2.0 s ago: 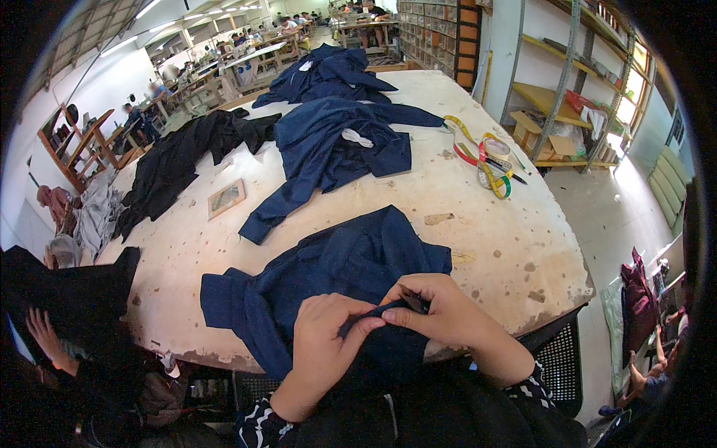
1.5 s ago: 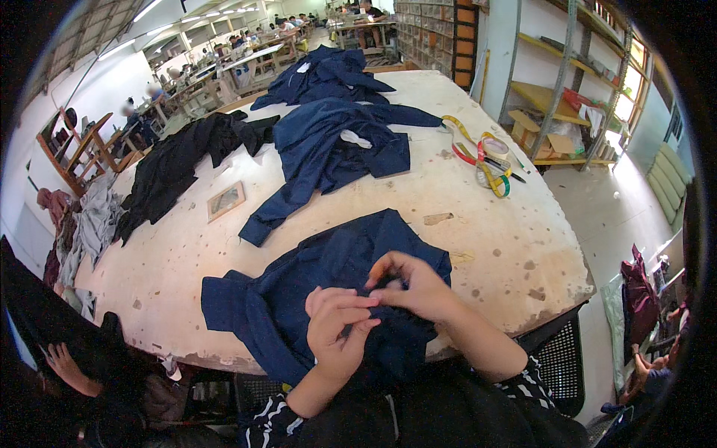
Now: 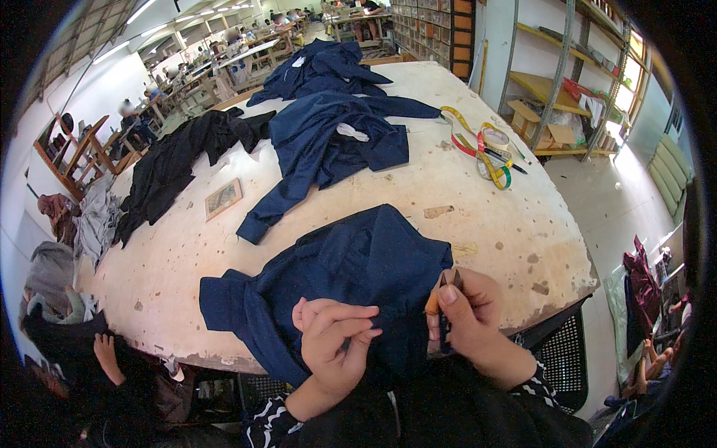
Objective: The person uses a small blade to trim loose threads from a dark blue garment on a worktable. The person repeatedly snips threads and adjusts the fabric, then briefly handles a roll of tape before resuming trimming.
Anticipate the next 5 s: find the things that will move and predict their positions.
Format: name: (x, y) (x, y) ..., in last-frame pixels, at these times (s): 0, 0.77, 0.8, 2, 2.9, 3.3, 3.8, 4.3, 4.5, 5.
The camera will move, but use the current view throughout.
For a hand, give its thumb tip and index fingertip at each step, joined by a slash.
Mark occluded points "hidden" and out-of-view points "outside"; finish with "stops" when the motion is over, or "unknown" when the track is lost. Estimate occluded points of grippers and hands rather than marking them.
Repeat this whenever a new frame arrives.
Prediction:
blue thread snips: (447, 310) (403, 334) (403, 334) (430, 308) (457, 250) (413, 322) (408, 325) (444, 295) (412, 332) (410, 333)
right hand: (436, 289)/(431, 314) (383, 345)/(408, 340) (383, 344)/(407, 340) (415, 294)/(417, 301) (440, 261)/(436, 245) (401, 336)/(413, 318) (398, 337)/(402, 317) (423, 305)/(422, 299) (392, 346)/(411, 339) (390, 345)/(410, 340)

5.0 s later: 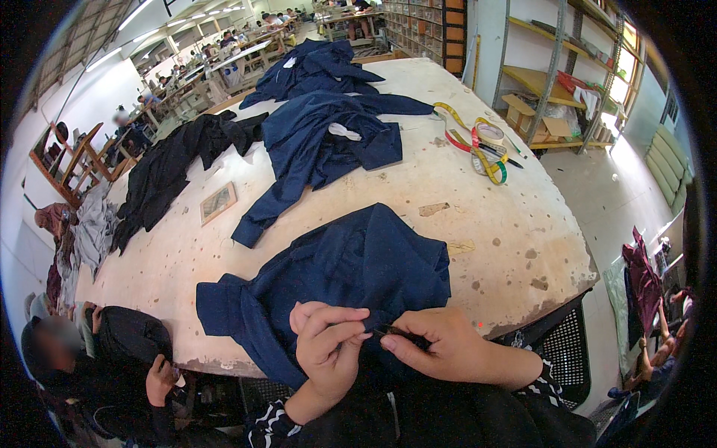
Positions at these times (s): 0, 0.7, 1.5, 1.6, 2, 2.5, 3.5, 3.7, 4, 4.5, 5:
dark blue shirt: (329, 283) (332, 284) (325, 286) (326, 288) (323, 289) (326, 290) (326, 287) (325, 288) (325, 291) (347, 296) (359, 272)
blue thread snips: (406, 335) (402, 338) (430, 274) (410, 305) (425, 299) (409, 314) (430, 302) (431, 301) (435, 303) (396, 190) (477, 212)
left hand: (370, 327)/(364, 329) (370, 329)/(364, 330) (365, 327)/(365, 322) (368, 323)/(366, 320) (363, 318)/(368, 318) (375, 327)/(366, 334) (355, 316)/(362, 323) (356, 320)/(360, 326) (358, 325)/(360, 331) (324, 258)/(321, 264) (293, 294)/(283, 278)
right hand: (385, 348)/(406, 342) (383, 350)/(397, 344) (423, 274)/(411, 270) (382, 312)/(374, 297) (388, 311)/(383, 305) (389, 327)/(385, 311) (398, 320)/(388, 314) (399, 321)/(389, 315) (401, 319)/(389, 314) (390, 212)/(383, 177) (475, 166)/(478, 153)

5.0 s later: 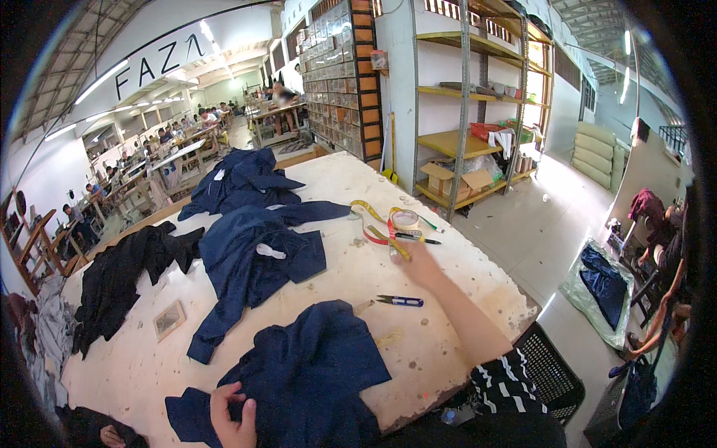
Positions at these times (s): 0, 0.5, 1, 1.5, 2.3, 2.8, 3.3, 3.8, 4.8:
dark blue shirt: (300, 379) (289, 366) (281, 383) (267, 397) (267, 397) (267, 397) (267, 397) (267, 397) (295, 387)
roll of masking tape: (406, 220) (403, 223) (349, 299) (347, 409) (336, 403) (318, 399) (316, 400) (320, 412) (396, 330)
small piece of masking tape: hidden hidden hidden hidden hidden hidden (337, 409) (332, 344) (346, 391)
left hand: (250, 403)/(239, 391) (277, 395)/(264, 383) (281, 397)/(267, 381) (336, 414)/(352, 409) (342, 426)/(345, 418) (341, 421)/(338, 409) (335, 409)/(333, 415) (295, 415)/(321, 434) (311, 409)/(301, 396)
right hand: (393, 257)/(395, 243) (398, 218)/(404, 216) (334, 277)/(346, 282) (340, 390)/(356, 392) (341, 389)/(342, 380) (341, 409)/(336, 395) (348, 406)/(349, 403) (365, 383)/(350, 347) (358, 389)/(360, 380)

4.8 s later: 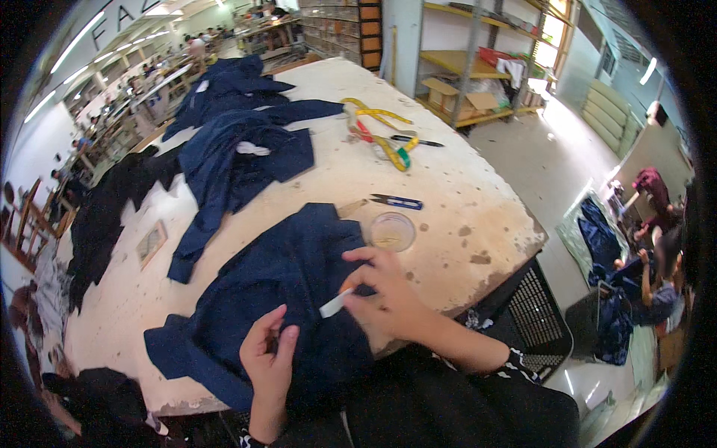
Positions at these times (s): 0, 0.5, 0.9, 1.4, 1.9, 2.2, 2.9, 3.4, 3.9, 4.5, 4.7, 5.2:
dark blue shirt: (274, 300) (257, 307) (261, 304) (266, 304) (261, 310) (261, 310) (271, 305) (260, 298) (252, 305) (262, 303) stops
small piece of masking tape: (334, 305) (304, 325) (301, 319) (310, 324) (325, 311) (325, 311) (371, 177) (289, 168) stops
left hand: (293, 327)/(282, 311) (306, 337)/(298, 322) (301, 332)/(292, 326) (311, 337)/(294, 321) (264, 347)/(247, 330) (254, 340)/(240, 325) (248, 318)/(236, 297) (262, 326)/(261, 325) (272, 347)/(272, 351) (261, 313)/(256, 299) (262, 313)/(256, 299) (282, 326)/(263, 282)
right hand: (347, 302)/(351, 291) (307, 322)/(308, 303) (313, 328)/(304, 303) (308, 325)/(305, 317) (409, 255)/(408, 226) (345, 320)/(313, 281) (359, 190)/(360, 187) (310, 314)/(295, 301) (328, 314)/(327, 313) (328, 291)/(318, 300) (336, 287)/(323, 294) (336, 272)/(323, 276)

